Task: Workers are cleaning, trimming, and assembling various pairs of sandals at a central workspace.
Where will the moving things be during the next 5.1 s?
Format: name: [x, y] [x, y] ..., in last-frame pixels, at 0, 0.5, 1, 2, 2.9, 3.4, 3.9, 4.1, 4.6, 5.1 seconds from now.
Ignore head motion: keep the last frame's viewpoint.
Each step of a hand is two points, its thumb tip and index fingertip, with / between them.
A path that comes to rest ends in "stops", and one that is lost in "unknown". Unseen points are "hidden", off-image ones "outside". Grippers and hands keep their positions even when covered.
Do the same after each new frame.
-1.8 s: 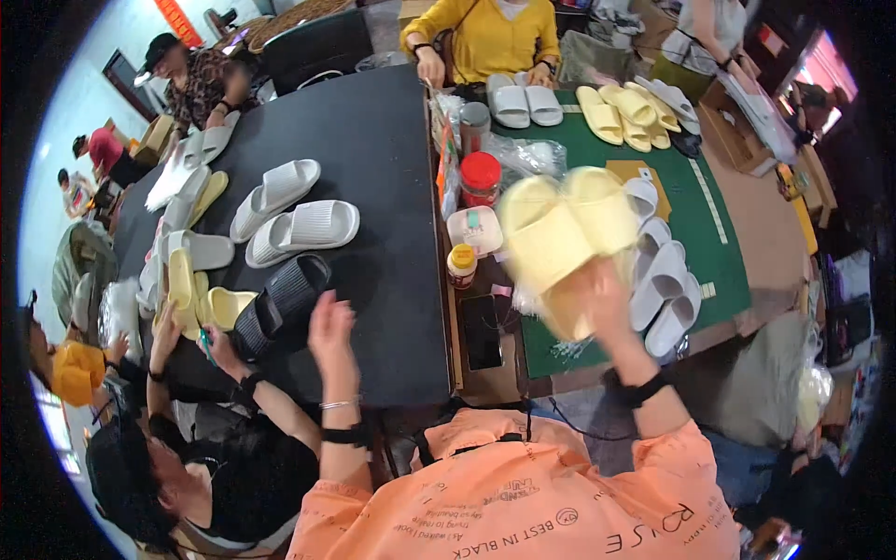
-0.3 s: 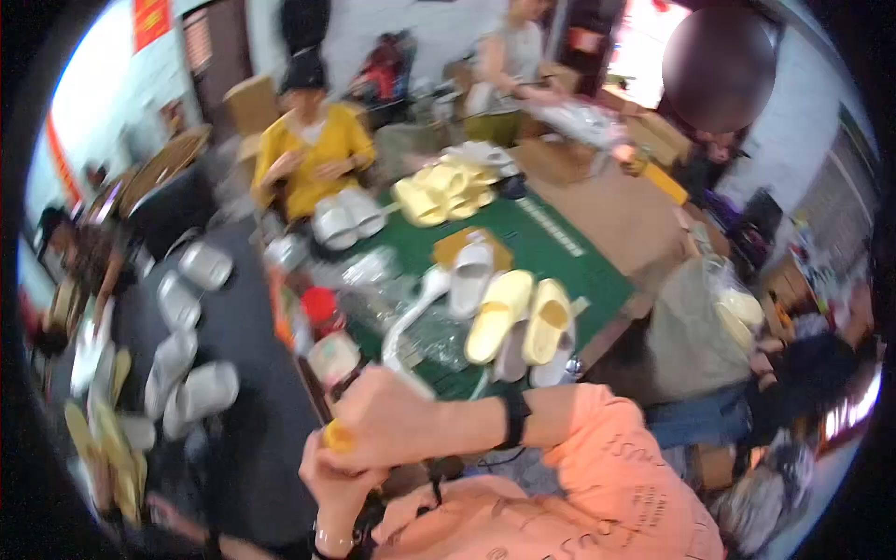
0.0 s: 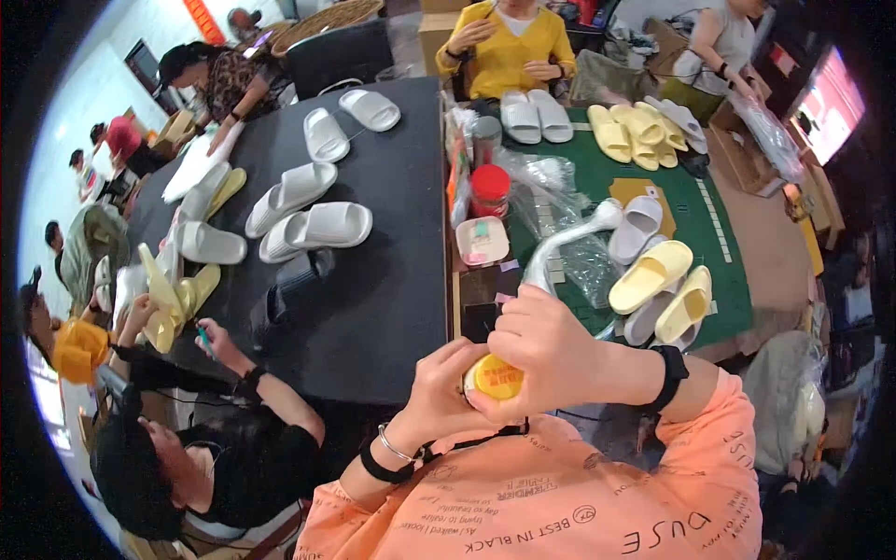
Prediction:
drink bottle with red label: [483, 388] [458, 408] [454, 401] [485, 466] [362, 349] [320, 313] [353, 282] [369, 266] [347, 235] [323, 235]
yellow bottle cap: [497, 377] [489, 401] [533, 329] [543, 305] hidden hidden hidden hidden hidden hidden
left hand: [513, 407]/[497, 357] [481, 422]/[473, 376] [474, 420]/[463, 375] [482, 465]/[470, 399] outside unknown
right hand: [484, 392]/[515, 362] [505, 409]/[481, 385] [547, 345]/[473, 315] [555, 277]/[501, 308] [563, 293]/[524, 317] unknown

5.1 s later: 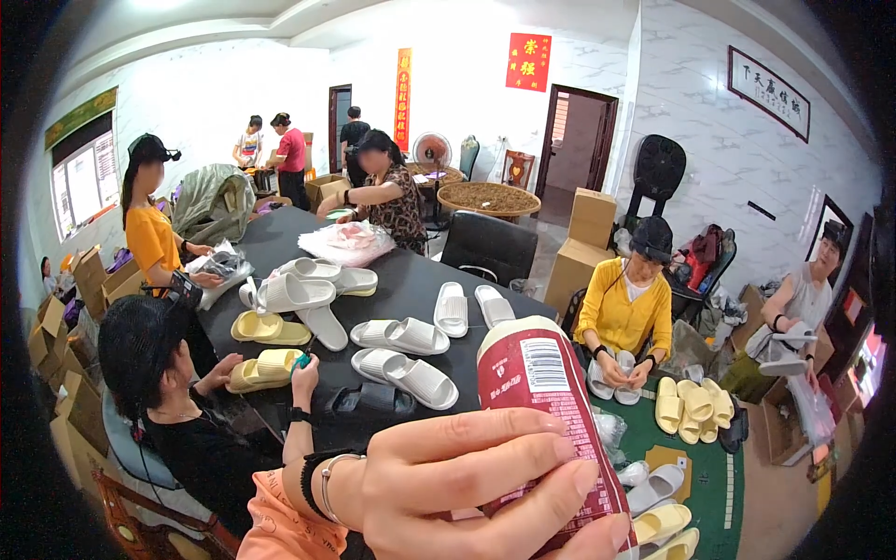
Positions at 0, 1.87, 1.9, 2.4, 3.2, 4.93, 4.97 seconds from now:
drink bottle with red label: [547, 424] [484, 552] [483, 554] [460, 546] outside [501, 473] [501, 473]
yellow bottle cap: hidden [499, 522] [497, 527] [492, 524] [496, 545] [505, 461] [505, 461]
left hand: [579, 500]/[597, 514] outside/[510, 524] outside/[509, 529] [474, 557]/[495, 525] outside/[491, 537] [404, 493]/[392, 508] [404, 495]/[392, 510]
right hand: [573, 505]/[548, 520] [514, 553]/[495, 519] [513, 552]/[495, 522] [488, 553]/[488, 507] [483, 551]/[513, 543] [499, 499]/[511, 507] [495, 510]/[507, 520]

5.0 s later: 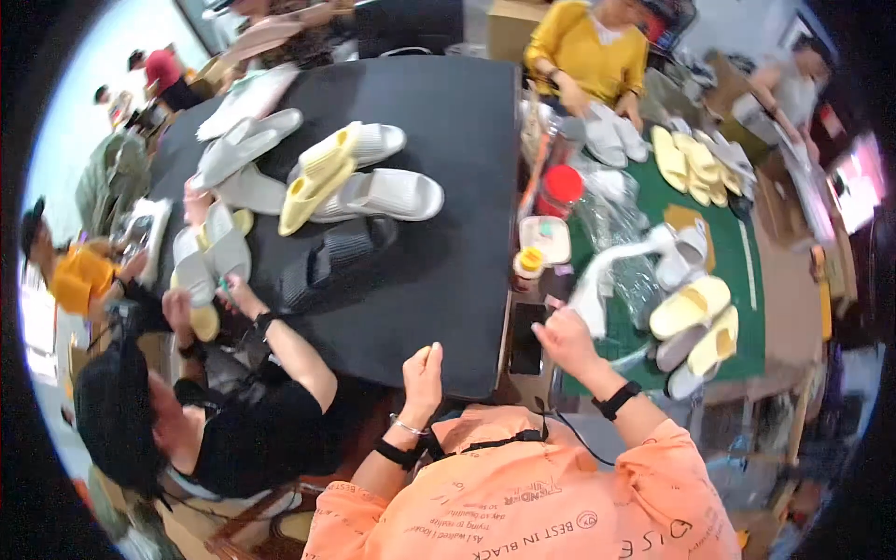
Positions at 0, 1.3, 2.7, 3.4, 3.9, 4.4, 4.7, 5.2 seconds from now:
black slipper: [312, 272] [312, 272] [312, 272] [312, 272] [310, 276] [370, 265] [459, 288] [452, 262]
black slipper: [357, 244] [357, 244] [357, 244] [357, 244] [363, 239] [426, 303] [449, 382] [409, 336]
thin plastic tag fastener: hidden hidden hidden [503, 378] [480, 372] [541, 327] hidden hidden
left hand: [438, 347]/[434, 371] [531, 368]/[521, 370] [558, 384]/[550, 392] [493, 362]/[495, 360] [330, 258]/[349, 273] [382, 292]/[387, 296] [424, 324]/[438, 325] [407, 382]/[418, 367]
right hand: [542, 323]/[559, 332] [579, 381]/[578, 385] [632, 333]/[633, 334] [514, 390]/[511, 390] [499, 388]/[491, 386] [538, 340]/[529, 342] [479, 321]/[467, 320] [445, 303]/[456, 280]

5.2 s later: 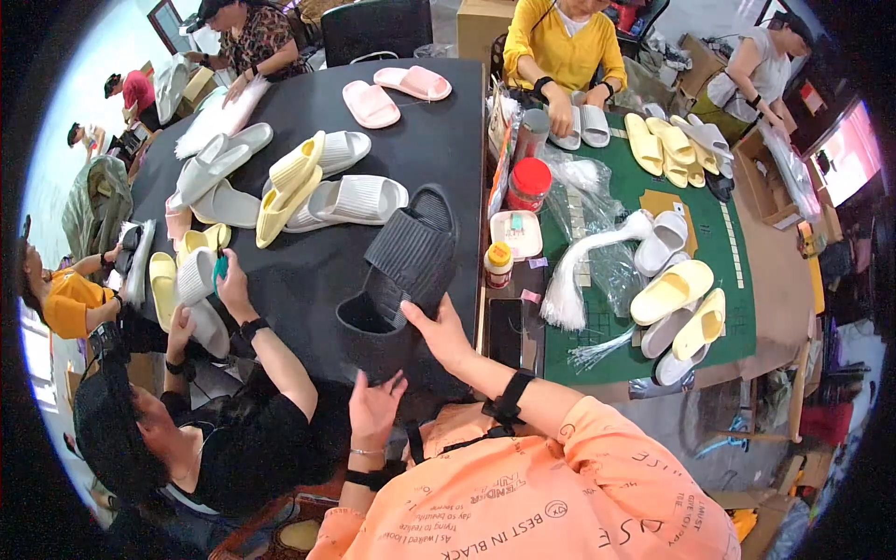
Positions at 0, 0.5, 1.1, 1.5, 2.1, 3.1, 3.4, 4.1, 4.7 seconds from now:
black slipper: [406, 263] [434, 255] [431, 317] [420, 304] stops
left hand: [381, 387]/[391, 372] [319, 355]/[328, 334] [347, 278]/[345, 259] [358, 277]/[349, 260] [376, 275]/[375, 280] [404, 256]/[406, 255] [413, 260]/[408, 260] [414, 263]/[411, 264] [401, 258]/[402, 259]
right hand: [408, 305]/[420, 282] [439, 293]/[444, 270] [442, 318]/[467, 318] [494, 317]/[496, 319] [391, 344]/[386, 351] [457, 368]/[455, 364] [421, 356]/[420, 353] [421, 331]/[427, 321] [422, 372]/[428, 359]

